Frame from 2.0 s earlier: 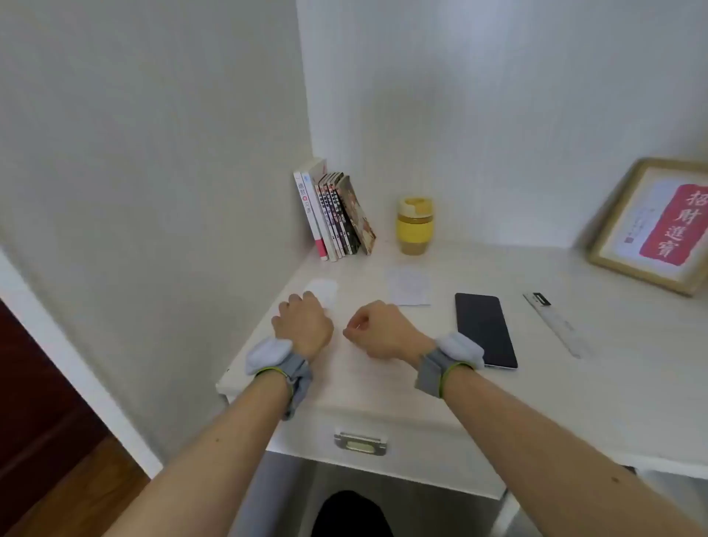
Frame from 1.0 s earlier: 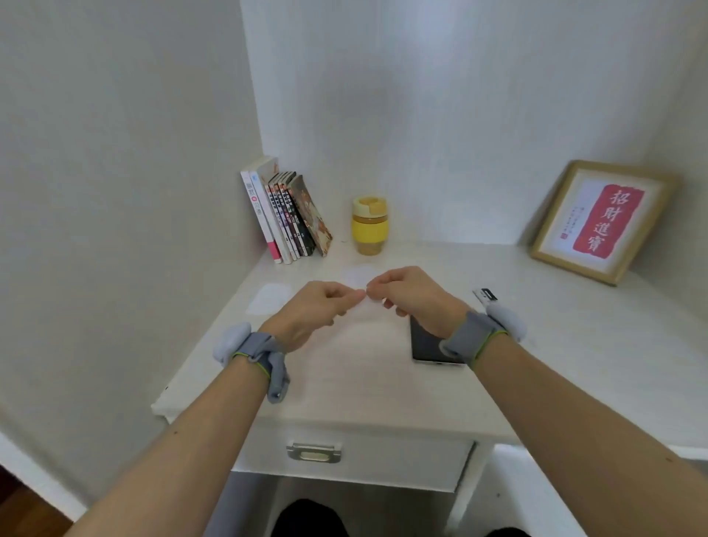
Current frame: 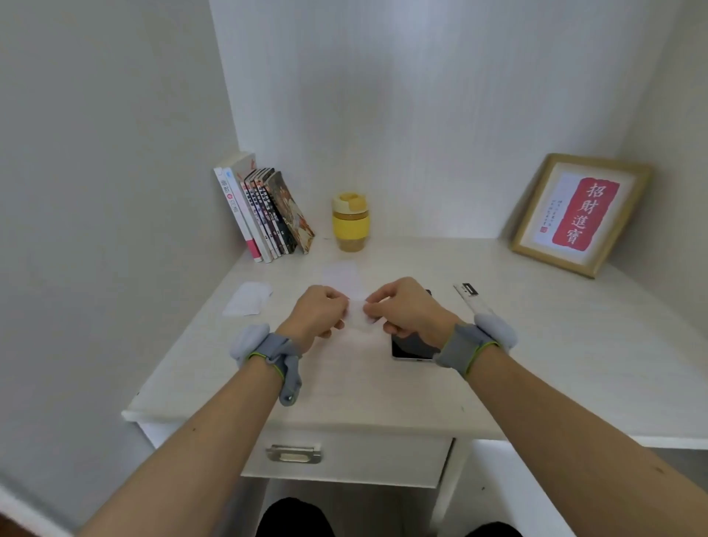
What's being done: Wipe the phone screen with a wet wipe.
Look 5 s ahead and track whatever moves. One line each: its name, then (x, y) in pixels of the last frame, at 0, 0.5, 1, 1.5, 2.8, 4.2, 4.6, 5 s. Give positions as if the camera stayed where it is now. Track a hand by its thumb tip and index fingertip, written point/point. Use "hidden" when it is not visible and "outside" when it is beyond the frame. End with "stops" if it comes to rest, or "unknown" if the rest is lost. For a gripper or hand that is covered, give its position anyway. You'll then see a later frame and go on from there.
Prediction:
white tissue: (248, 299) (248, 299) (247, 298) (276, 275) (389, 302) (401, 313) (394, 321) (392, 351)
small translucent wet wipe: (356, 313) (250, 337) hidden hidden hidden hidden hidden hidden
left hand: (342, 299)/(350, 304) (234, 334)/(243, 341) (225, 304)/(221, 314) (265, 278)/(264, 280) (390, 317)/(387, 314) (391, 320)/(385, 304) (377, 307)/(396, 295) (372, 304)/(398, 297)
right hand: (368, 308)/(368, 308) (259, 332)/(259, 334) (267, 303)/(279, 314) (291, 287)/(294, 299) (391, 312)/(398, 297) (402, 329)/(406, 309) (405, 315)/(404, 309) (400, 339)/(393, 336)

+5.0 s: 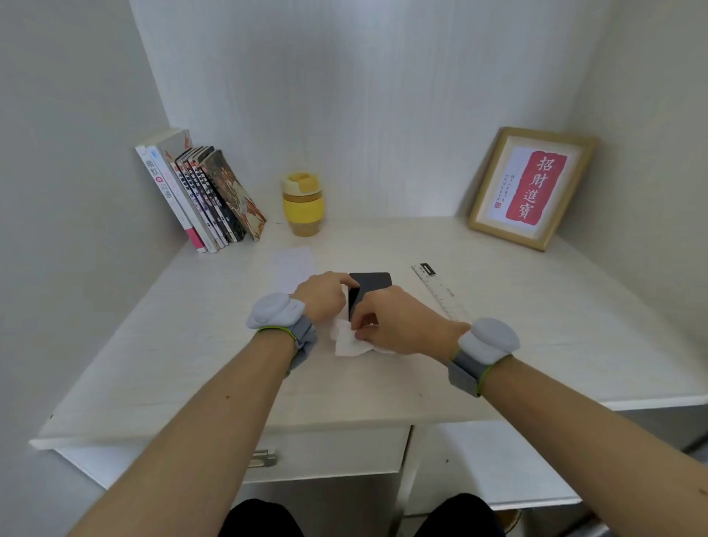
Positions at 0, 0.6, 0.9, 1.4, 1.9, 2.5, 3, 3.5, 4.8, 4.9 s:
white tissue: (352, 339) (364, 332) (376, 318) (382, 297) (381, 316) (266, 270) (194, 285) (197, 291) stops
left hand: (330, 290)/(357, 281) (355, 296)/(354, 285) (356, 295)/(354, 283) (356, 296)/(355, 285) (354, 292)/(355, 283) (268, 262)/(256, 260) (187, 273)/(175, 266) (186, 274)/(196, 272) (361, 289)/(356, 291) (357, 286)/(352, 289)
right hand: (359, 326)/(352, 324) (367, 323)/(365, 320) (381, 312)/(382, 312) (390, 296)/(389, 296) (388, 306)/(389, 312) (291, 287)/(283, 285) (233, 304)/(255, 298) (210, 334)/(210, 335) (381, 288)/(388, 291) (382, 285)/(386, 286)

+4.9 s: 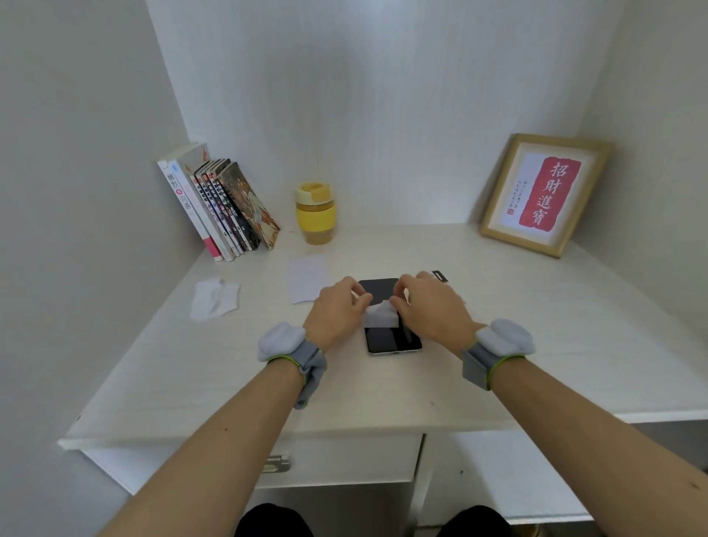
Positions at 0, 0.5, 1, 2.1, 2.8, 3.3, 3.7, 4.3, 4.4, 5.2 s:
small translucent wet wipe: (381, 316) (368, 308) (366, 303) (390, 285) (375, 324) (377, 335) (400, 336) (386, 336) (384, 332) (391, 307)
left hand: (369, 294)/(364, 296) (383, 327)/(358, 291) (379, 328)/(358, 286) (381, 327)/(368, 292) (362, 310)/(365, 290) (377, 310)/(365, 292) stops
right hand: (393, 293)/(398, 293) (380, 313)/(370, 304) (365, 309)/(356, 300) (375, 291)/(387, 280) (366, 343)/(373, 333) (367, 365)/(376, 329) (380, 363)/(393, 330) (367, 364)/(387, 326) (367, 357)/(387, 322) (368, 326)/(396, 300)

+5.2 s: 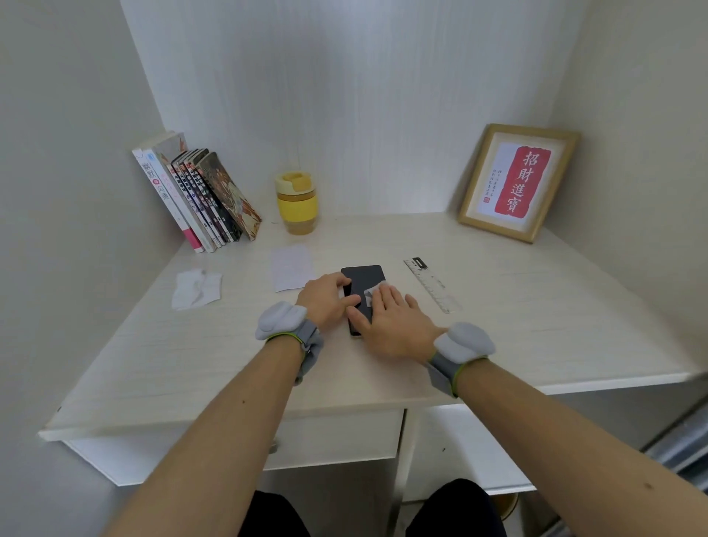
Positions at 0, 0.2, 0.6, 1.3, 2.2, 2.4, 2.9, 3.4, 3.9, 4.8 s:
small translucent wet wipe: (373, 292) (370, 305) (355, 299) (368, 273) (378, 296) (364, 288) (349, 278) (360, 267) (384, 288) (302, 277)
left hand: (357, 296)/(348, 278) (356, 293)/(348, 279) (344, 282)/(349, 284) (347, 289)/(347, 280) (341, 287)/(341, 279) (332, 288)/(335, 285) (323, 290)/(328, 283) (326, 287)/(327, 280) (327, 289)/(329, 285) (298, 266)/(300, 272)
right hand: (350, 311)/(377, 285) (349, 333)/(371, 299) (332, 329)/(353, 297) (361, 285)/(367, 279) (385, 288)/(392, 302) (361, 298)/(357, 300) (346, 294)/(340, 287) (359, 278)/(361, 264) (376, 291)/(386, 298) (301, 268)/(302, 279)

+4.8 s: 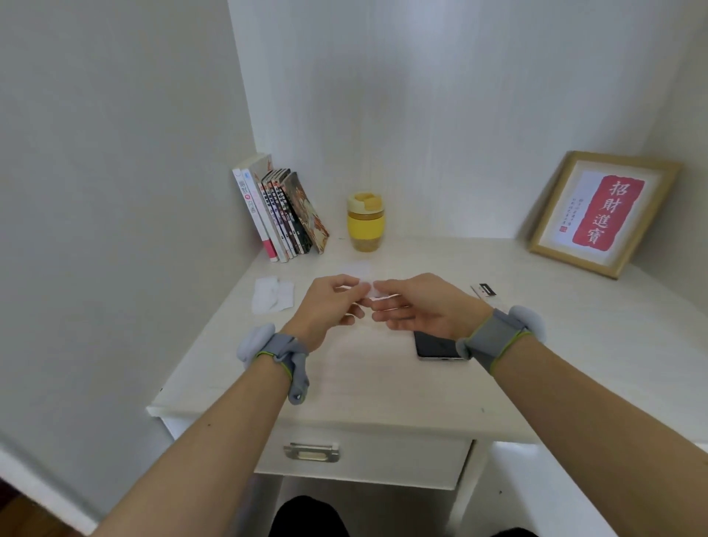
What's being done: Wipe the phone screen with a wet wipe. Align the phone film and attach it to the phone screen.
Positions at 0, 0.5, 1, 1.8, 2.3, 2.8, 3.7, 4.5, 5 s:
white tissue: (272, 295) (272, 295) (272, 295) (272, 295) (277, 291) (338, 275) (313, 291) (281, 297) (272, 295)
small translucent wet wipe: (373, 293) (321, 309) (276, 333) (262, 335) hidden hidden hidden hidden hidden
left hand: (372, 283)/(371, 288) (317, 301)/(316, 305) (267, 329)/(273, 329) (250, 300)/(258, 297) (257, 292)/(253, 297) (328, 272)/(318, 280) (302, 278)/(298, 282) (269, 274)/(259, 268) (346, 268)/(328, 280)
right hand: (375, 285)/(374, 296) (320, 287)/(322, 307) (284, 331)/(280, 331) (302, 304)/(293, 305) (292, 298)/(297, 308) (361, 253)/(362, 272) (310, 286)/(328, 276) (323, 259)/(327, 263) (382, 262)/(389, 267)

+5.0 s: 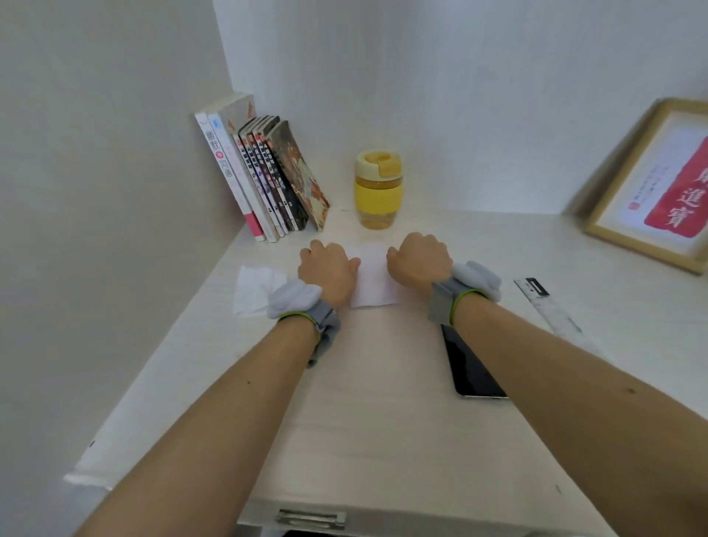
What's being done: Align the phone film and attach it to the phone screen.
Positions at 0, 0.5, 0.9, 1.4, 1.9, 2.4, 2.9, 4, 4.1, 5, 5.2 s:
clear phone screen film: (374, 275) (373, 274) (372, 273) (443, 267) (486, 337) (486, 343) (486, 345) (485, 344) (485, 344) (490, 347) (490, 347)
left hand: (354, 254)/(330, 267) (357, 259)/(337, 251) (356, 245)/(330, 239) (416, 235)/(415, 241) (462, 306)/(455, 304) (463, 319)/(450, 316) (462, 321)/(450, 315) (460, 324)/(447, 317) (459, 324)/(446, 317) (462, 324)/(448, 315) (461, 335)/(449, 317)
right hand: (401, 246)/(409, 253) (407, 250)/(400, 250) (387, 242)/(389, 241) (468, 222)/(460, 225) (495, 308)/(497, 314) (497, 317)/(495, 324) (497, 321)/(497, 328) (491, 326)/(497, 327) (490, 326)/(498, 324) (503, 366)/(517, 362) (511, 389)/(520, 370)

